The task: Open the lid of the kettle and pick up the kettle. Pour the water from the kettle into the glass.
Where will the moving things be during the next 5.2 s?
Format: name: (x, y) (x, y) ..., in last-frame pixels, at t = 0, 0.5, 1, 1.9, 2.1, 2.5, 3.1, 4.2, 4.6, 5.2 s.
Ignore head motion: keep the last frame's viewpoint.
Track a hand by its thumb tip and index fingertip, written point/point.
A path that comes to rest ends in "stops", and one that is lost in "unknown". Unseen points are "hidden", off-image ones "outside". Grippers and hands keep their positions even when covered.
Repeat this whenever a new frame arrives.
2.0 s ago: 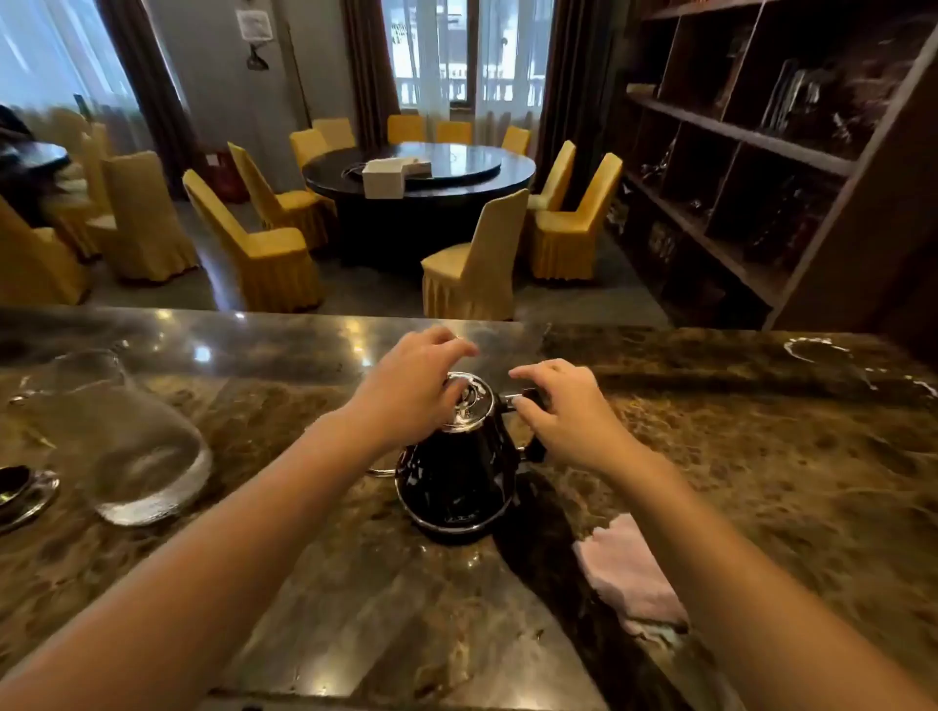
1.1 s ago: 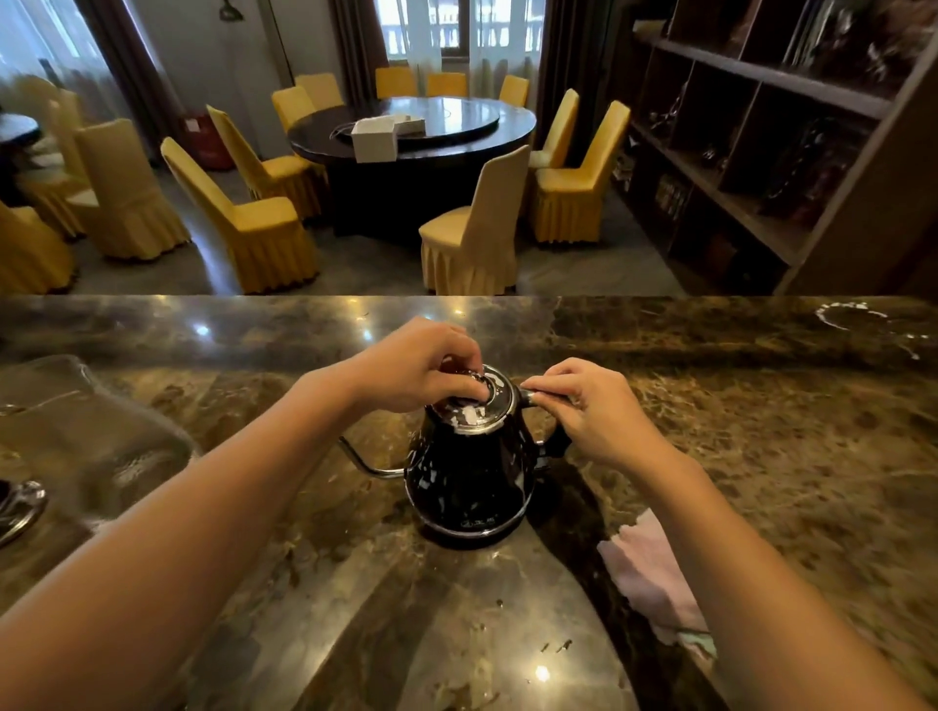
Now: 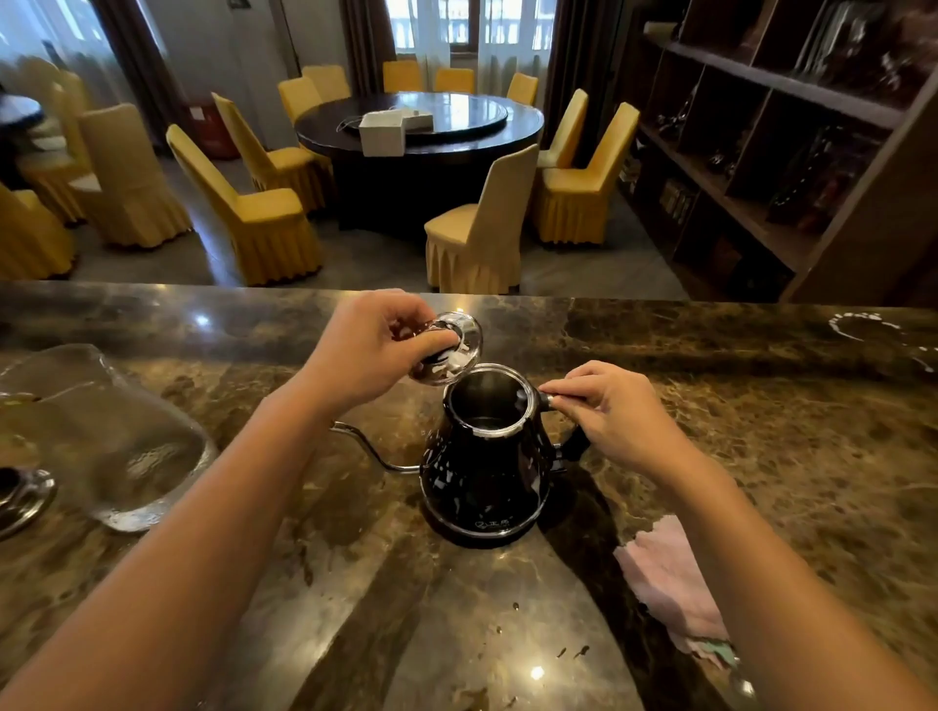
shiny metal kettle lid: (446, 347) (311, 393) (332, 480) (322, 476) (322, 476) (322, 476) (322, 476) hidden hidden hidden
glass pitcher with yellow handle: (111, 440) (111, 440) (111, 440) (111, 440) (97, 441) (88, 435) (122, 385) (320, 423) (339, 429) (345, 429)
left hand: (453, 336)/(442, 335) (316, 376)/(304, 380) (339, 468)/(320, 473) (3, 446)/outside outside (62, 422)/(45, 360) (138, 356)/(132, 257) (467, 356)/(445, 272) (499, 368)/(461, 290) (501, 375)/(471, 303)
right hand: (551, 398)/(539, 386) (548, 393)/(539, 391) (547, 395)/(538, 393) (138, 437)/(142, 397) (106, 484)/(143, 415) (67, 503)/(142, 388) (101, 456)/(205, 343) (296, 475)/(296, 441) (337, 460)/(335, 401) (341, 438)/(339, 409)

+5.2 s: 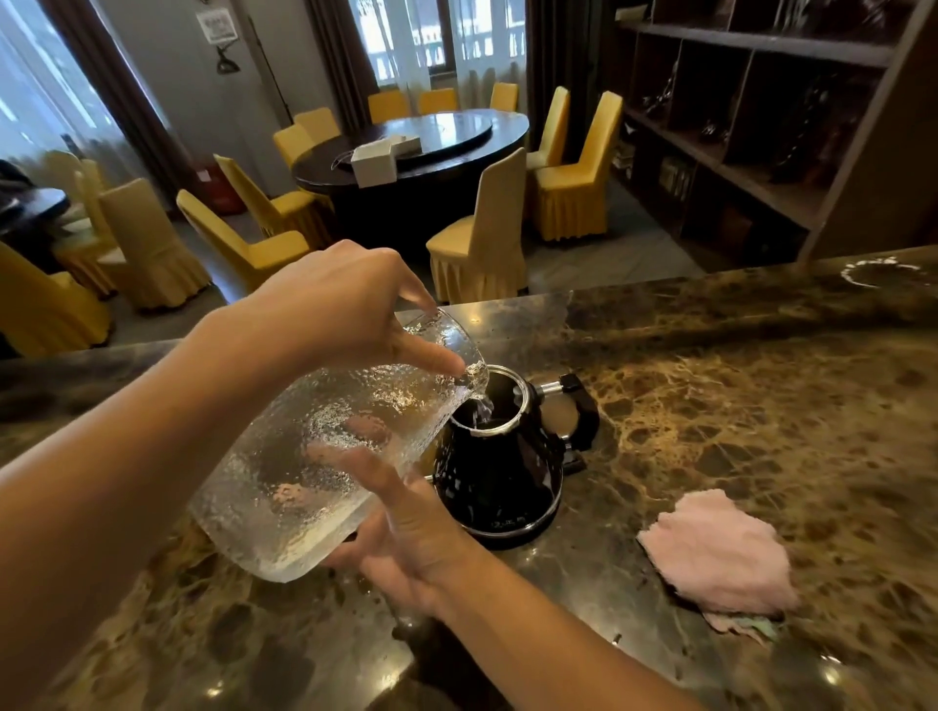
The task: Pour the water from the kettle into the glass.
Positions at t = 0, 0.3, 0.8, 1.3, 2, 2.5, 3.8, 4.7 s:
glass pitcher with yellow handle: (337, 444) (339, 439) (335, 442) (333, 435) (327, 429) (321, 426) (319, 422) (316, 411)
right hand: (328, 452)/(338, 428) (336, 456)/(336, 425) (331, 455)/(328, 420) (330, 444)/(332, 424) (341, 446)/(300, 424) (345, 440)/(306, 415) (330, 438)/(296, 400) (310, 438)/(300, 398)

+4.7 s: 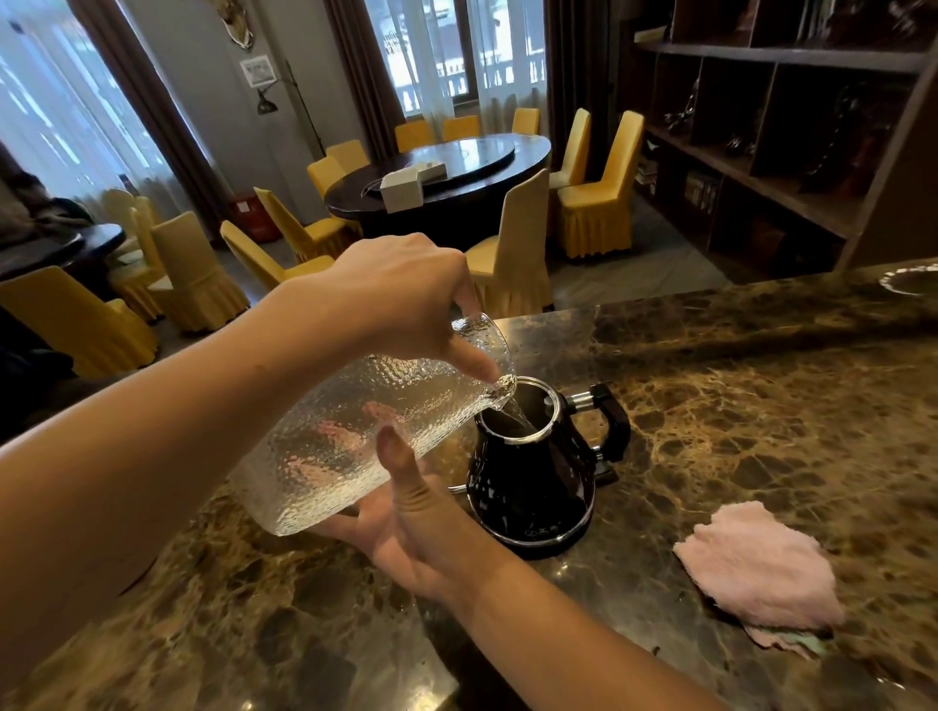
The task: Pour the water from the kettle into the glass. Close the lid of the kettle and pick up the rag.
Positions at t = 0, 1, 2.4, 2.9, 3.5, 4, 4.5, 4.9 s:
glass pitcher with yellow handle: (366, 415) (369, 394) (353, 258) (350, 275) (348, 292) (314, 328) (329, 366) (353, 372)
left hand: (514, 385)/(486, 317) (513, 369)/(488, 299) (494, 274)/(496, 200) unknown
right hand: (362, 439)/(347, 407) (371, 417)/(333, 412) unknown

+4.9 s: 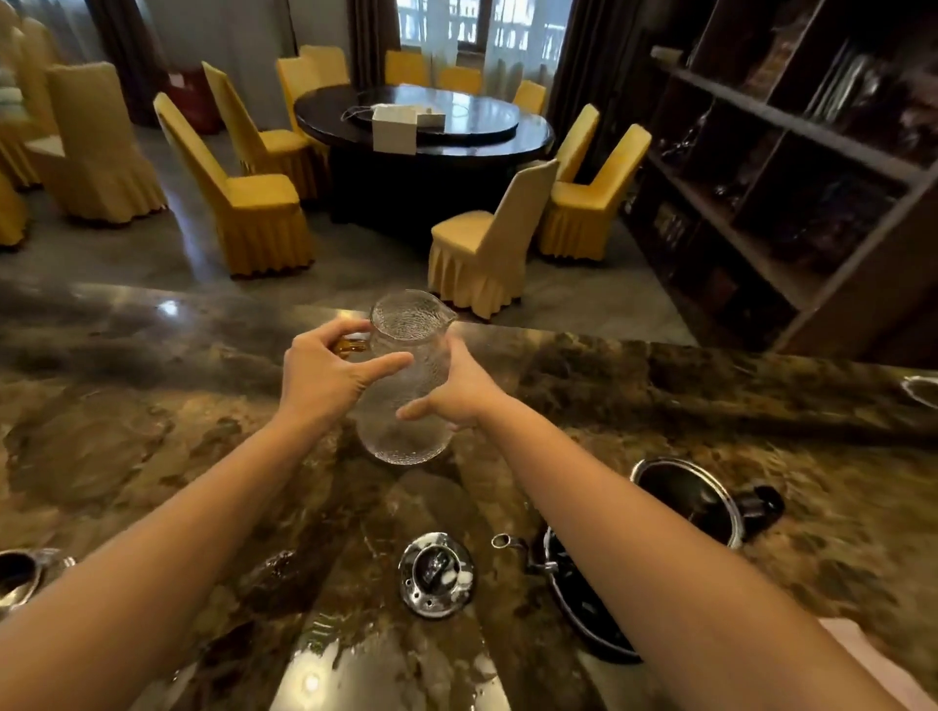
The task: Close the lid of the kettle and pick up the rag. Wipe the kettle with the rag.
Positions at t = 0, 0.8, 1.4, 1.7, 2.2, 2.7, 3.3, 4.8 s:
shiny metal kettle lid: (435, 573) (435, 573) (434, 623) (588, 689) (751, 503) (689, 507) (695, 514) (709, 508)
pink and green rag: (876, 660) (876, 660) (876, 660) (876, 660) (876, 660) (876, 660) (876, 660) outside
left hand: (411, 359)/(379, 324) (399, 556)/(383, 507) (420, 661)/(370, 609) (478, 660)/(433, 605) (573, 662)/(517, 610) (570, 663)/(516, 608) (572, 665)/(519, 609) outside/(889, 684)
right hand: (397, 414)/(453, 327) (428, 620)/(406, 603) (450, 608)/(446, 614) (589, 667)/(575, 648) (765, 475)/(751, 460) (683, 481)/(673, 466) (686, 499)/(671, 464) outside/(936, 625)

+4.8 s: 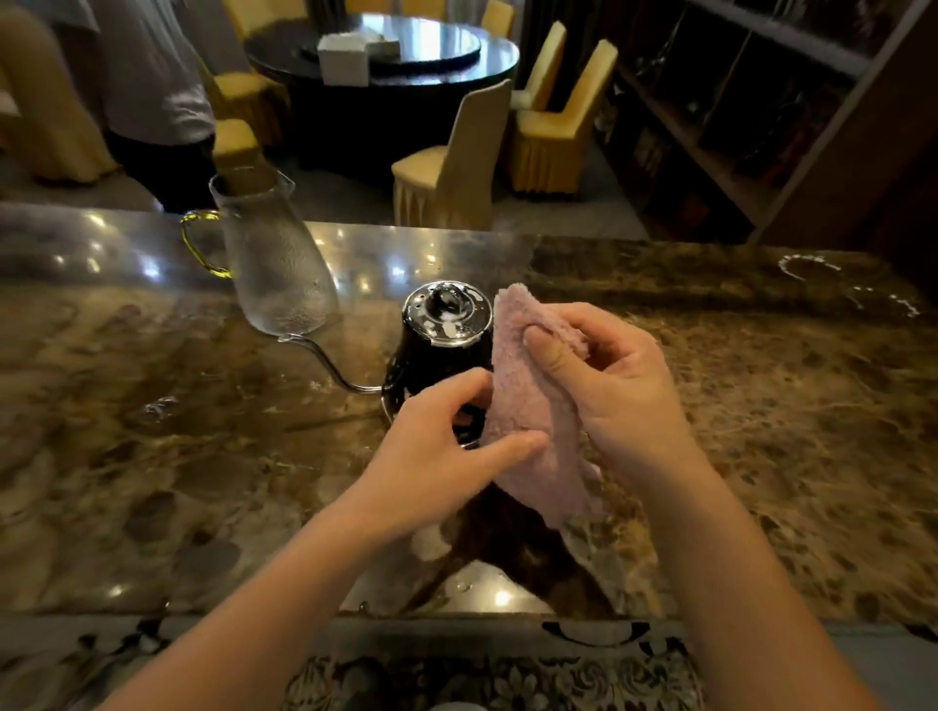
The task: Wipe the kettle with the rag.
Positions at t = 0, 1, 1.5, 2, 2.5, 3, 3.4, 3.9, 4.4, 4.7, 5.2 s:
pink and green rag: (539, 403) (433, 420) (450, 364) (465, 332) (402, 349) (429, 373) (500, 375) (454, 315) (441, 304) (437, 307) (454, 308)
left hand: (544, 440)/(530, 396) (426, 407)/(457, 309) (417, 375)/(423, 304) (412, 305)/(396, 246) (426, 291)/(445, 289) (441, 347)/(448, 311) (411, 274)/(421, 251) (447, 381)/(442, 307) (444, 381)/(438, 300) stops
right hand: (525, 337)/(514, 323) (515, 448)/(526, 369) (505, 404)/(541, 311) (535, 345)/(558, 279) (536, 320)/(528, 283) (470, 340)/(440, 362) (552, 338)/(518, 336) (433, 332)/(471, 287) (444, 319)/(411, 261) (433, 311)/(433, 257) (440, 313)/(442, 264)

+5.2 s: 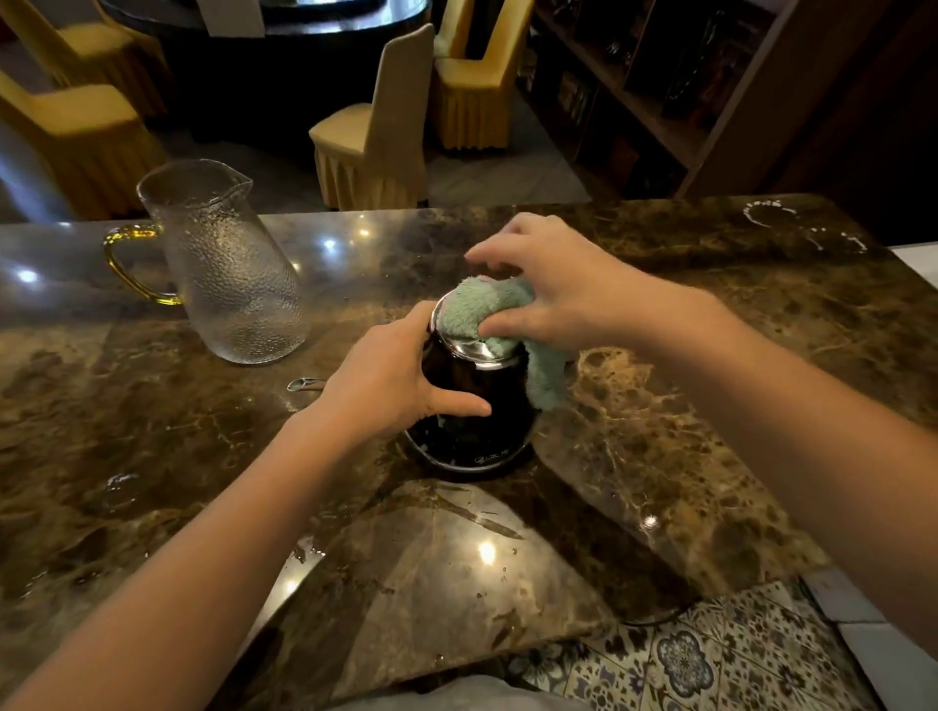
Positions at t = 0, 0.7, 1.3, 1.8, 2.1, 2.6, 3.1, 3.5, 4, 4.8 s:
pink and green rag: (506, 325) (513, 350) (572, 263) (613, 306) (528, 354) (517, 414) (570, 346) (503, 329) (481, 342) (529, 336)
left hand: (494, 407)/(459, 303) (494, 409)/(464, 306) (499, 414)/(462, 309) (467, 273)/(480, 245) (494, 246)/(511, 250) (447, 249)/(478, 246) (515, 329)/(520, 312) (437, 337)/(465, 321) (454, 333)/(458, 288) (509, 271)/(521, 278)
right hand: (478, 328)/(464, 267) (480, 317)/(498, 309) (581, 216)/(567, 194) (644, 268)/(598, 242) (522, 362)/(520, 311) (552, 390)/(516, 386) (619, 283)/(552, 277) (556, 325)/(515, 274) (481, 342)/(474, 277) (515, 308)/(521, 277)

